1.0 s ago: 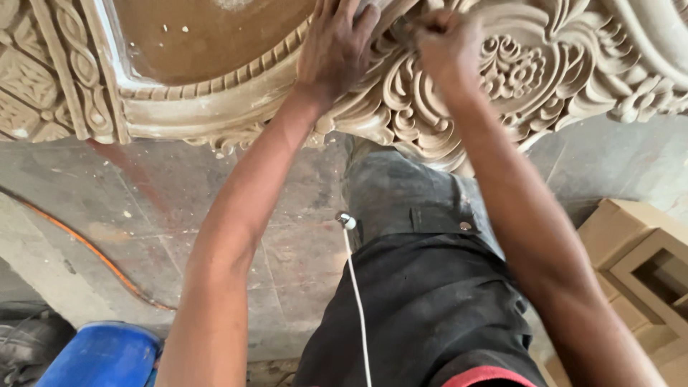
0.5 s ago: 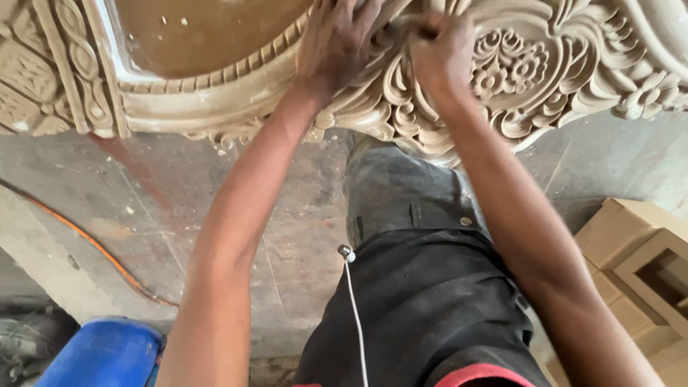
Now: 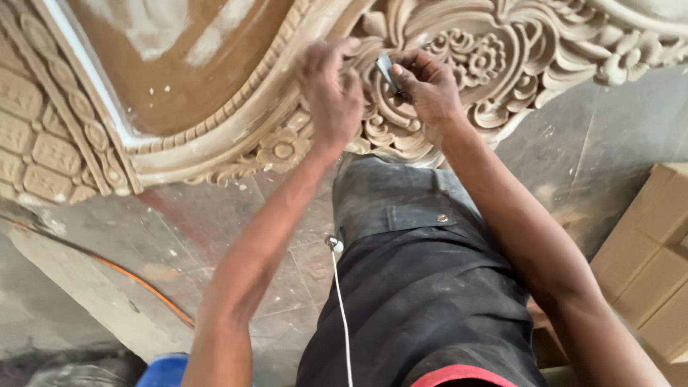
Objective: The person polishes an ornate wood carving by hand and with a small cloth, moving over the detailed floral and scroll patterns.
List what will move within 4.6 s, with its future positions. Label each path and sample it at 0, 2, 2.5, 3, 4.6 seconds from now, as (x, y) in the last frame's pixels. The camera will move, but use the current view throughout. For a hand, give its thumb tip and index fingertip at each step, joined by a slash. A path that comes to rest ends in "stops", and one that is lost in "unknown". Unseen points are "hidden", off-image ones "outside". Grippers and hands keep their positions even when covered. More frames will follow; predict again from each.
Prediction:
small folded gray sanding cloth: (387, 70) (432, 5) (432, 11) (449, 7) outside
left hand: (356, 69)/(362, 44) outside/(433, 3) (428, 12)/outside (453, 3)/outside (422, 10)/(432, 5)
right hand: (394, 63)/(389, 61) outside outside unknown

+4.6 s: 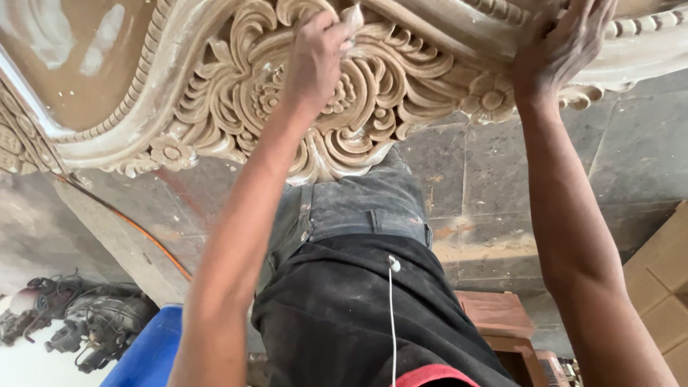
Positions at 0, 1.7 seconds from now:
left hand: (341, 30)/(349, 25) (390, 22)/(380, 38)

